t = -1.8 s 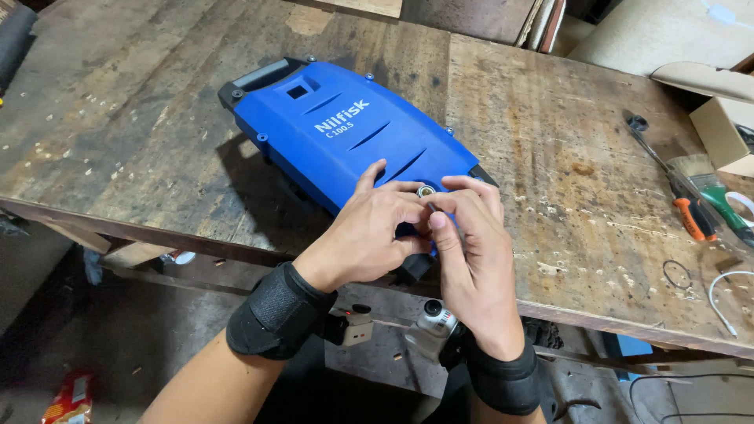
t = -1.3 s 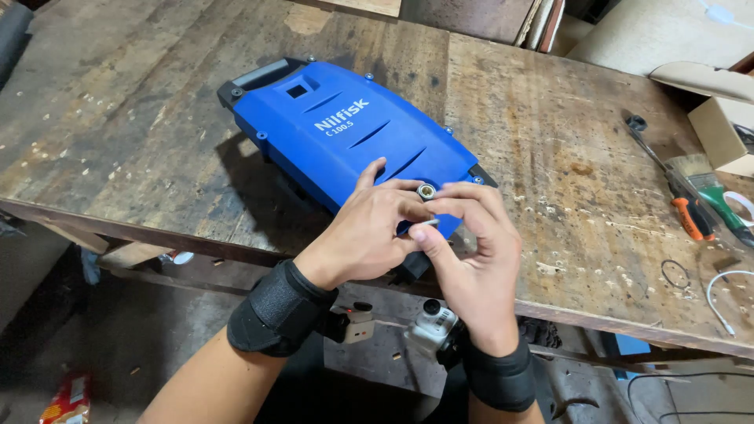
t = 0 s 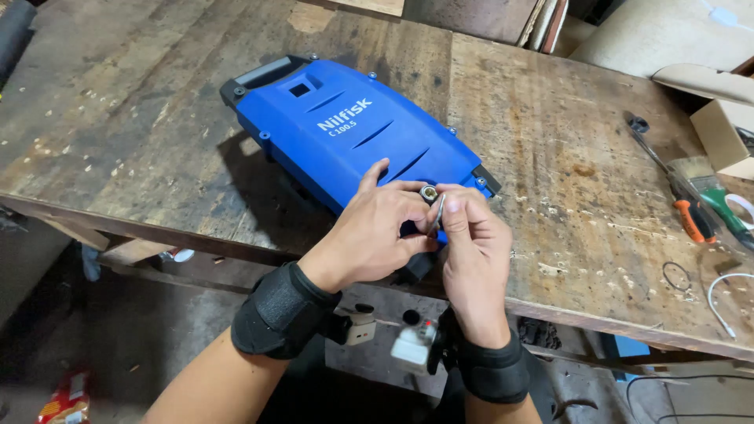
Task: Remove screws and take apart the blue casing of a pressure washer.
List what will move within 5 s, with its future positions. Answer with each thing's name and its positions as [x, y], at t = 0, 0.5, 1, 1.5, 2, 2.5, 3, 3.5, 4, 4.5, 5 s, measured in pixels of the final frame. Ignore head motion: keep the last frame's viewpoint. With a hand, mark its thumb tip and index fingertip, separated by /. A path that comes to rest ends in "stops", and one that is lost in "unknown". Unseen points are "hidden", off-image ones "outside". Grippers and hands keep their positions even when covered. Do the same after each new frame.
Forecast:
small metal hex key: [438, 213] [437, 219] [435, 230] [425, 225] [430, 225] [441, 215] [433, 205] [436, 205] [428, 207] [434, 208] [437, 207]
left hand: [432, 247]/[418, 238] [431, 245]/[420, 239] [428, 250]/[430, 237] [426, 242]/[421, 232] [422, 237]/[416, 232] [417, 235]/[424, 227] [425, 228]/[424, 219] stops
right hand: [452, 198]/[431, 223] [442, 205]/[449, 195] [439, 236]/[437, 231] [431, 231]/[453, 227] [443, 240]/[446, 225] [466, 215]/[455, 203] [442, 208]/[435, 193] [441, 194]/[470, 199] [434, 213]/[426, 205] [425, 196]/[460, 204] [460, 211]/[457, 207]

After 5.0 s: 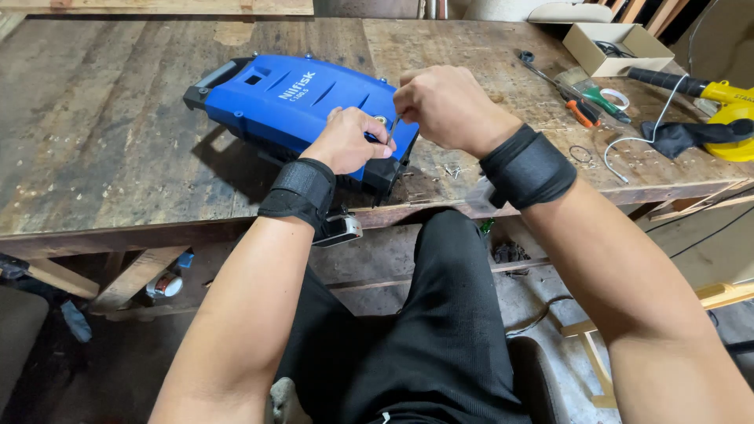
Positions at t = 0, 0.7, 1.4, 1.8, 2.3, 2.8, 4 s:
right hand: [408, 120]/[405, 118] [390, 113]/[414, 112] [375, 130]/[381, 126] [389, 118]/[413, 117] [407, 120]/[398, 115] [388, 115]/[414, 116] [400, 118]/[405, 116]

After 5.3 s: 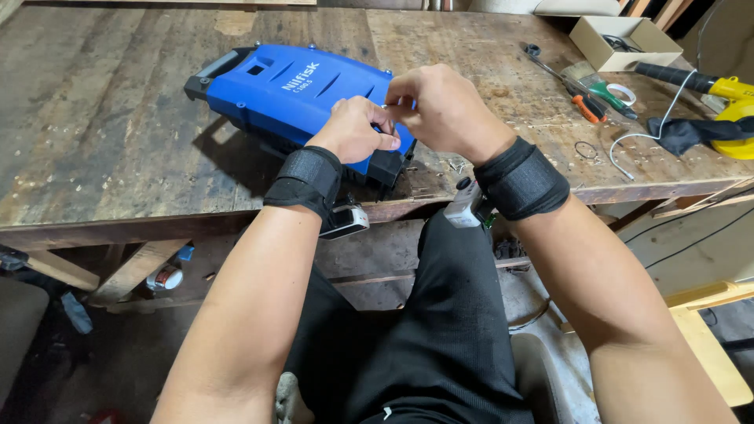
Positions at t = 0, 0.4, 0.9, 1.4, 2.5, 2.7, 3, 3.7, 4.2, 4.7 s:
right hand: [397, 113]/[388, 105] [392, 113]/[378, 104] [398, 105]/[391, 100] [397, 104]/[396, 93] [396, 107]/[386, 103] [391, 117]/[383, 114] [390, 106]/[389, 101] [395, 104]/[408, 96] [399, 106]/[399, 104] [404, 115]/[378, 108]

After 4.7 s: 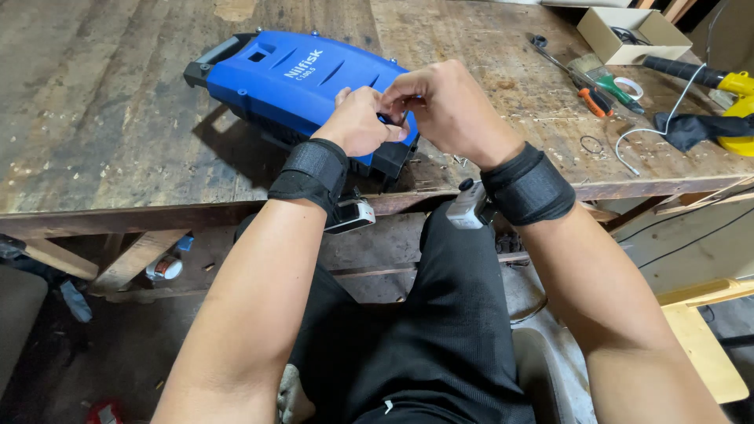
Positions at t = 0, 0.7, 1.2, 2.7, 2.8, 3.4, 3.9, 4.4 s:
right hand: [410, 107]/[384, 99] [410, 107]/[399, 89] [401, 97]/[400, 90] [431, 100]/[414, 92] [428, 97]/[416, 93] [403, 95]/[410, 86] [398, 100]/[396, 89] [418, 98]/[399, 83]

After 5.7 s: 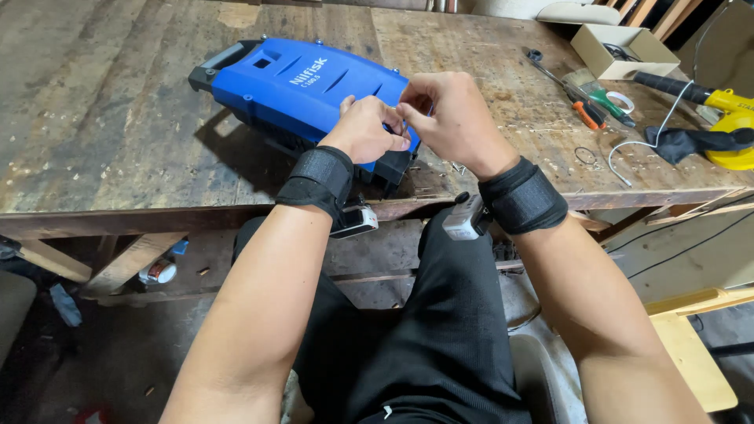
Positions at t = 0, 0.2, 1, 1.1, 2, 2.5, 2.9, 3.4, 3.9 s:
small metal hex key: [404, 121] [409, 124] [408, 117] [408, 118] [425, 107] [427, 99] hidden hidden hidden
left hand: [407, 148]/[404, 143] [406, 149]/[404, 144] [407, 146]/[399, 142] [407, 147]/[397, 143] [401, 150]/[402, 143] [408, 148]/[393, 142] [413, 151]/[391, 139] [411, 161]/[393, 145] [417, 164]/[398, 145]
right hand: [404, 110]/[402, 106] [418, 109]/[405, 90] [417, 114]/[414, 105] [422, 116]/[412, 107] [431, 114]/[426, 114] [408, 135]/[428, 141] [398, 131]/[412, 133] [406, 144]/[417, 144] [455, 141]/[467, 144]

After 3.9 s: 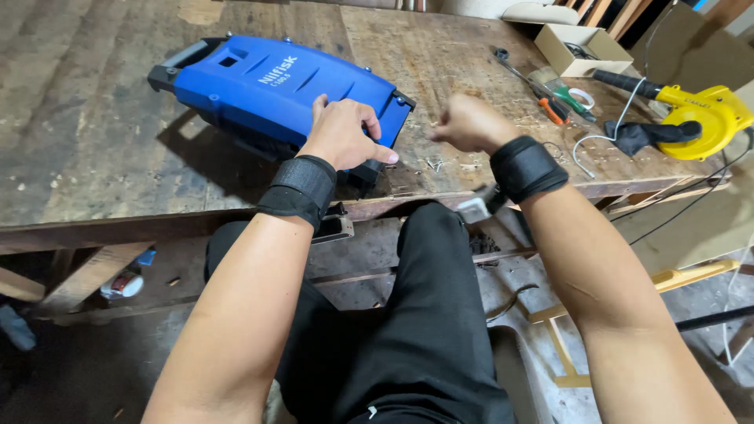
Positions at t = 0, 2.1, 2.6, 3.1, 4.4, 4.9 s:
blue Nilfisk pressure washer: [283, 93] hidden hidden hidden [267, 72] [259, 91]
small metal hex key: hidden [542, 331] [549, 283] [561, 202] [477, 150] [500, 148]
right hand: [430, 139]/[442, 141] [522, 324]/[524, 325] [522, 325]/[527, 333] [548, 200]/[549, 198] [485, 157]/[469, 146] [495, 155]/[484, 142]

